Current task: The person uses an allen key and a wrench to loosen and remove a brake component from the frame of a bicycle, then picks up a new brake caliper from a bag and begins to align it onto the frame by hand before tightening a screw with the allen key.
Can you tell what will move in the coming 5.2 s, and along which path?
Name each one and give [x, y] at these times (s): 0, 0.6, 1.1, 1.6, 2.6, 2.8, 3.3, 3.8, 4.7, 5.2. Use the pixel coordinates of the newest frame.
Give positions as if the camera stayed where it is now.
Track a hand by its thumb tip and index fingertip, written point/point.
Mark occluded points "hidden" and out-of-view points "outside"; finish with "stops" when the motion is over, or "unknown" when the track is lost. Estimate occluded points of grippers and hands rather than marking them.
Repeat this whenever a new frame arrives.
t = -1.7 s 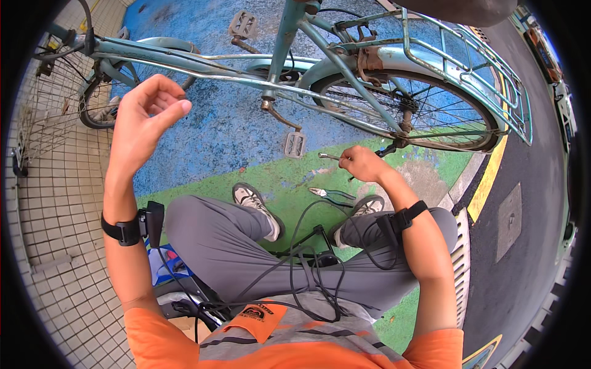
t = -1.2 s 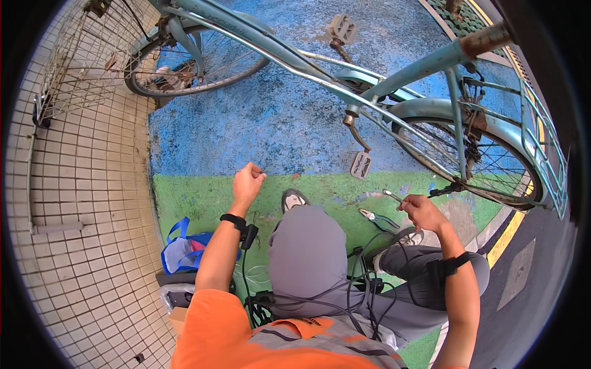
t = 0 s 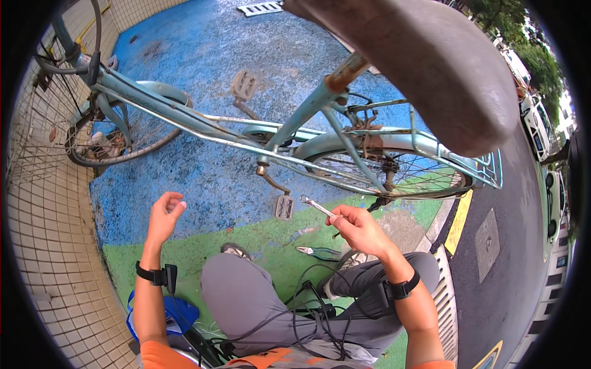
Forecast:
small silver wrench: [319, 208] [385, 148] [377, 154] [386, 152] [379, 122] [378, 121] [378, 121] [373, 120] [375, 130] [397, 167]
left hand: [183, 205]/[180, 198] [330, 158]/[329, 150] [337, 131]/[343, 128] [338, 132]/[343, 129] unknown
right hand: [333, 219]/[329, 225] [386, 162]/[376, 163] [381, 170]/[372, 171] [386, 164]/[377, 164] [373, 140]/[374, 131] [373, 140]/[375, 130] [372, 139]/[378, 132] [371, 141]/[373, 136] [374, 145]/[377, 134] [397, 178]/[395, 182]

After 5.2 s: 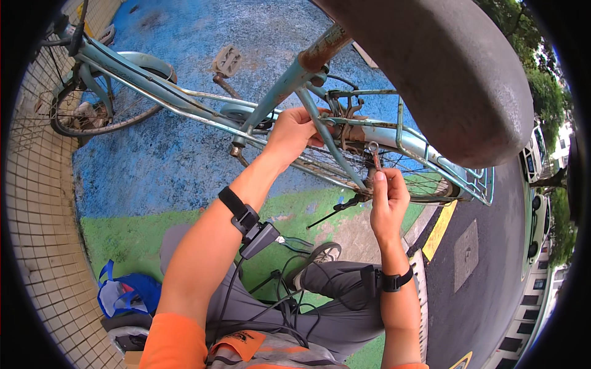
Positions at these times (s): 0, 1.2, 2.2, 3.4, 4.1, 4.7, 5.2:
small silver wrench: [377, 161] [366, 149] [358, 144] [270, 160] [265, 176] [285, 164] [310, 170]
green-handled pliers: [295, 244] [295, 244] [295, 244] [295, 244] [286, 244] [298, 220] [361, 183]
left hand: [325, 118]/[329, 113] [321, 122]/[332, 124] [331, 126]/[332, 127] [283, 165]/[282, 180] [270, 182]/[257, 188] [287, 170]/[271, 176] [313, 177]/[296, 183]
right hand: [376, 173]/[373, 178] [363, 164]/[369, 144] [355, 160]/[344, 149] [279, 197]/[276, 202] [294, 246]/[296, 238] [298, 237]/[294, 227] [359, 210]/[339, 186]

